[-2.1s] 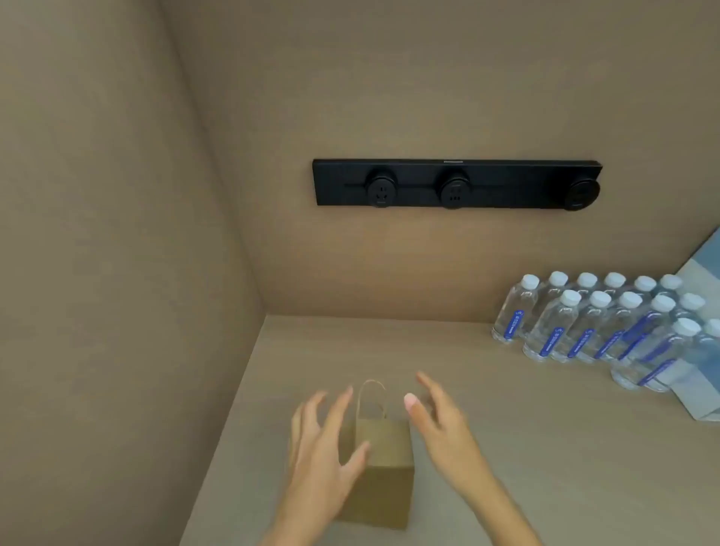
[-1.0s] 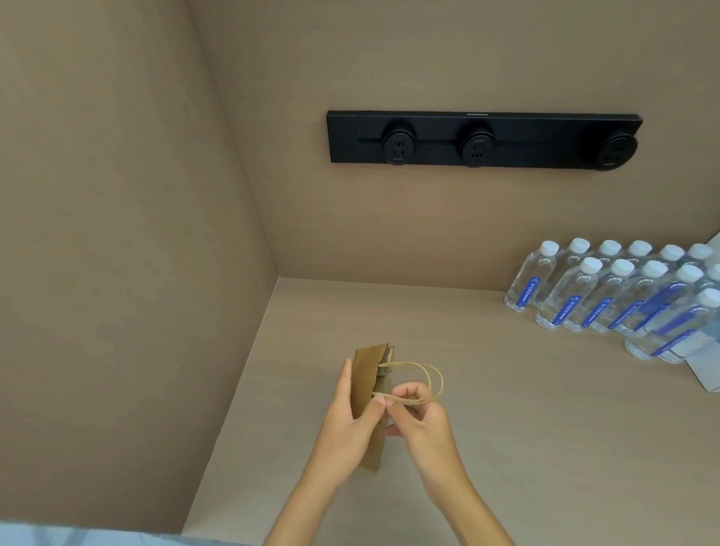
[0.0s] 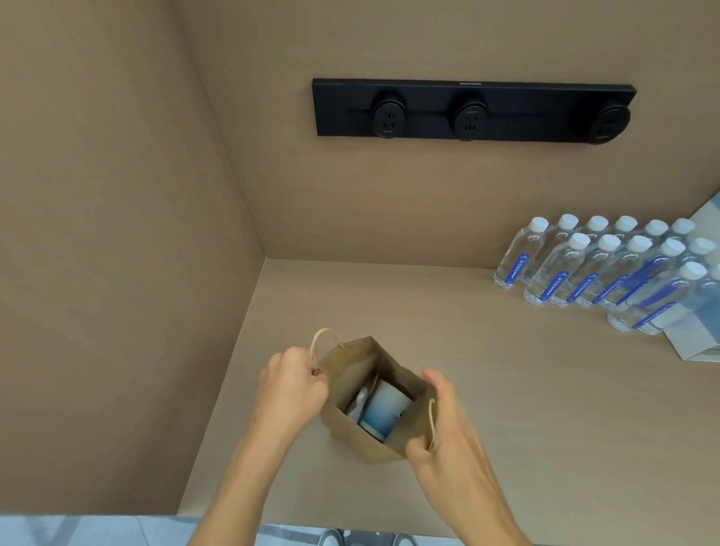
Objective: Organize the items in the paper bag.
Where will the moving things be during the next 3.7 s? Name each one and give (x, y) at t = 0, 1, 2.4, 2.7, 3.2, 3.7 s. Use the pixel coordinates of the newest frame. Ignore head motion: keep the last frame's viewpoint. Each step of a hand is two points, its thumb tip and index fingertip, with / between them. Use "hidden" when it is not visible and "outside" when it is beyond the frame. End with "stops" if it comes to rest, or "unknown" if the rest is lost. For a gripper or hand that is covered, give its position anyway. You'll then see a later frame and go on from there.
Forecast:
brown paper bag: (375, 402) (380, 435) (416, 416) (417, 409) (419, 416) (416, 404)
blue and white paper cup: (385, 410) (385, 410) (400, 443) (388, 435) (391, 430) (396, 429)
left hand: (307, 379)/(300, 382) (347, 409)/(339, 402) (357, 424)/(376, 372) (360, 421)/(374, 366) (363, 417)/(386, 373) (362, 410)/(380, 359)
right hand: (421, 443)/(414, 373) (423, 429)/(428, 436) (422, 444)/(416, 431) (399, 433)/(399, 427) (424, 410)/(423, 415) (417, 422)/(425, 428)

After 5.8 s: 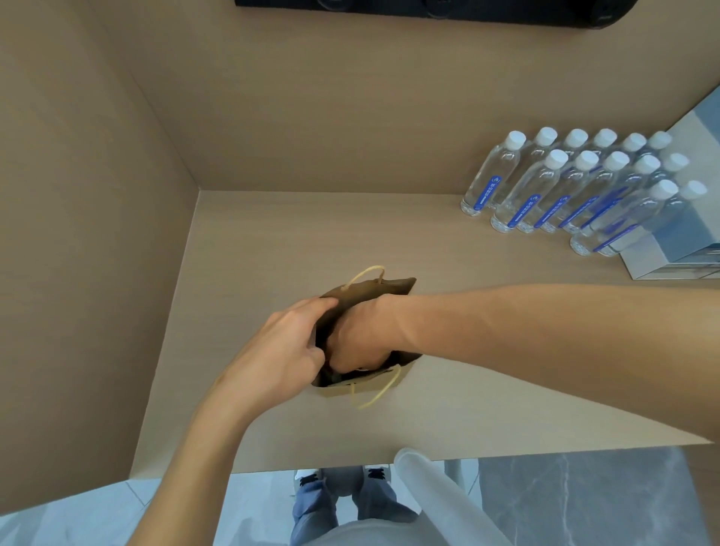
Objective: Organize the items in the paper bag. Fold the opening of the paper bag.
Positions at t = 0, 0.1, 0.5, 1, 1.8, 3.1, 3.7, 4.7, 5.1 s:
brown paper bag: (364, 338) (363, 337) (371, 339) (366, 341) (369, 339) (367, 338) (371, 351) (368, 342) (366, 356)
left hand: (305, 348)/(336, 294) (305, 348)/(338, 294) (306, 346)/(336, 295) (308, 347)/(342, 300) (321, 344)/(346, 293) (315, 341)/(346, 294) (318, 341)/(351, 305) (346, 368)/(315, 307) (343, 357)/(326, 332)

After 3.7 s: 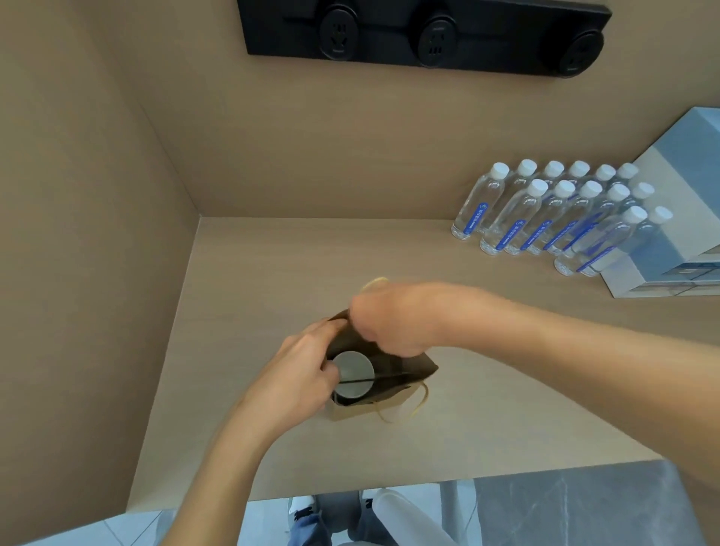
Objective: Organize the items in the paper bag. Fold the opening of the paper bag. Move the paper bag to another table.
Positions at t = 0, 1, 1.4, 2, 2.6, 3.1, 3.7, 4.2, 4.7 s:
brown paper bag: (377, 369) (373, 360) (371, 375) (372, 379) (364, 380) (398, 394) outside outside outside
left hand: (326, 361)/(357, 325) (353, 387)/(321, 328) (349, 376)/(332, 353) (352, 372)/(343, 351) (340, 371)/(322, 380) (369, 369)/(354, 375) outside outside outside
right hand: (387, 328)/(385, 346) (405, 371)/(403, 321) (406, 361)/(401, 328) (396, 370)/(398, 350) (391, 371)/(391, 355) (432, 390)/(436, 396) outside outside outside

